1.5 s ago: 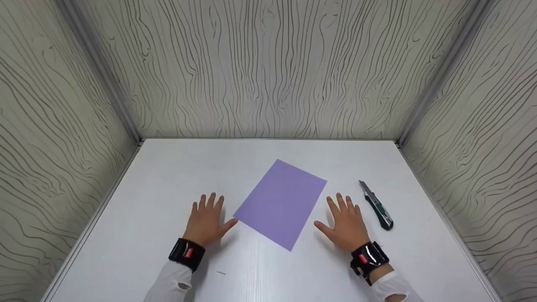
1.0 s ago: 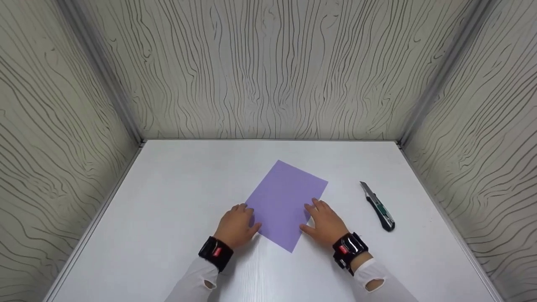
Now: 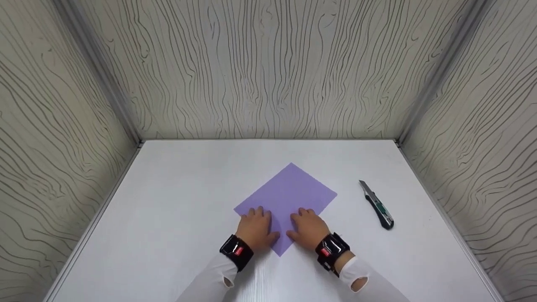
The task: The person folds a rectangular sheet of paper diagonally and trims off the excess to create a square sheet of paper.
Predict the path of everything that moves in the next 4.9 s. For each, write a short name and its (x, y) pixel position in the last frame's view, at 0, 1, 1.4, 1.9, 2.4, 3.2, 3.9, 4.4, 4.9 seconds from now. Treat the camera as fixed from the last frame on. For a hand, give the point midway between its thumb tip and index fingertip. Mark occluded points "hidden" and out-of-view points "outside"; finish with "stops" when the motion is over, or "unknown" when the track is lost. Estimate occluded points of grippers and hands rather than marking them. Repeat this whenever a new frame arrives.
purple sheet of paper: (285, 206) (282, 224) (279, 229) (279, 223) (274, 215) (271, 212) stops
left hand: (279, 230) (276, 237) (268, 234) (279, 232) (276, 240) (268, 239) (267, 236) (279, 217) (279, 224)
right hand: (296, 232) (305, 233) (304, 252) (300, 249) (298, 242) (309, 236) (318, 225) stops

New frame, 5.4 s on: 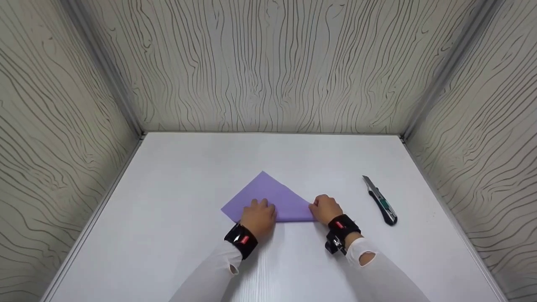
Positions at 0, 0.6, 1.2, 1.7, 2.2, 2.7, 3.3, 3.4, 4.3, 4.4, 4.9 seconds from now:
right hand: (319, 215) (322, 215) (329, 221) (330, 223) (330, 221) (302, 205) (292, 218) stops

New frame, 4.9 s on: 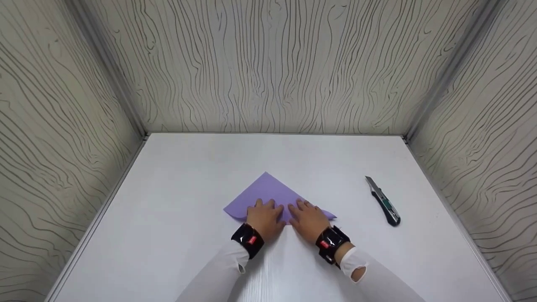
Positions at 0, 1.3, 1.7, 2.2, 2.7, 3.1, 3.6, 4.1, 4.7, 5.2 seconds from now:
left hand: (291, 221) (288, 220) (288, 221) (285, 228) (288, 240) (288, 239) (286, 244) (292, 242) stops
right hand: (296, 220) (300, 232) (306, 237) (306, 237) (306, 236) (306, 236) (305, 237) (307, 236) (315, 236) (321, 236)

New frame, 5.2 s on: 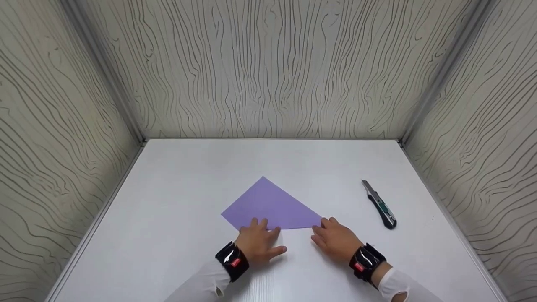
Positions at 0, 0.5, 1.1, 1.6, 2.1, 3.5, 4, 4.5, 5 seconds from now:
purple sheet of paper: (273, 208) (272, 208) (274, 210) (284, 214) (288, 217) (295, 222) (296, 222) (296, 217) (297, 209)
left hand: (290, 246) (287, 244) (281, 235) (284, 229) (288, 230) (293, 232) (292, 232) (277, 212) (273, 204)
right hand: (318, 239) (318, 239) (317, 251) (315, 268) (311, 263) (306, 220) (304, 216) (308, 209) (312, 202)

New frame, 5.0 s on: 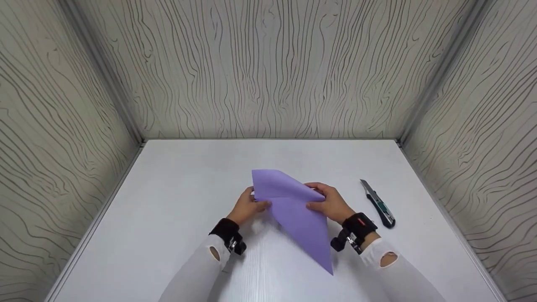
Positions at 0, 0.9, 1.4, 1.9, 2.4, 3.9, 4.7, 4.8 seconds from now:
purple sheet of paper: (296, 209) (298, 204) (298, 204) (299, 206) (302, 213) (301, 224) (300, 213) (301, 213)
right hand: (311, 202) (326, 195) (320, 202) (320, 202) (321, 205) stops

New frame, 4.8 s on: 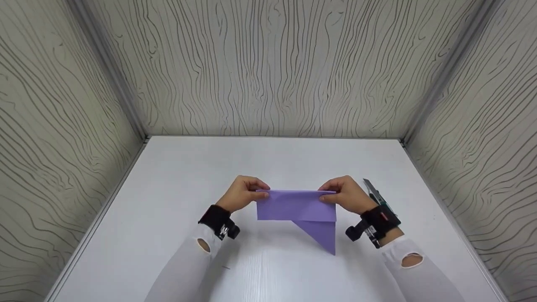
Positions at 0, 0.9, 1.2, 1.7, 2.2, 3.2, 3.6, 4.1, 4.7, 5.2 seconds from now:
purple sheet of paper: (304, 211) (305, 216) (306, 216) (301, 216) (296, 199) (295, 196) (295, 194) (296, 199) (293, 204) (293, 205)
left hand: (276, 201) (296, 204) (297, 203) (300, 202) (299, 196) (293, 201) (288, 200) (287, 199) (282, 199) (280, 200)
right hand: (325, 204) (321, 206) (318, 204) (306, 202) (307, 195) (310, 202) (309, 199) (313, 202) (313, 200) (320, 200)

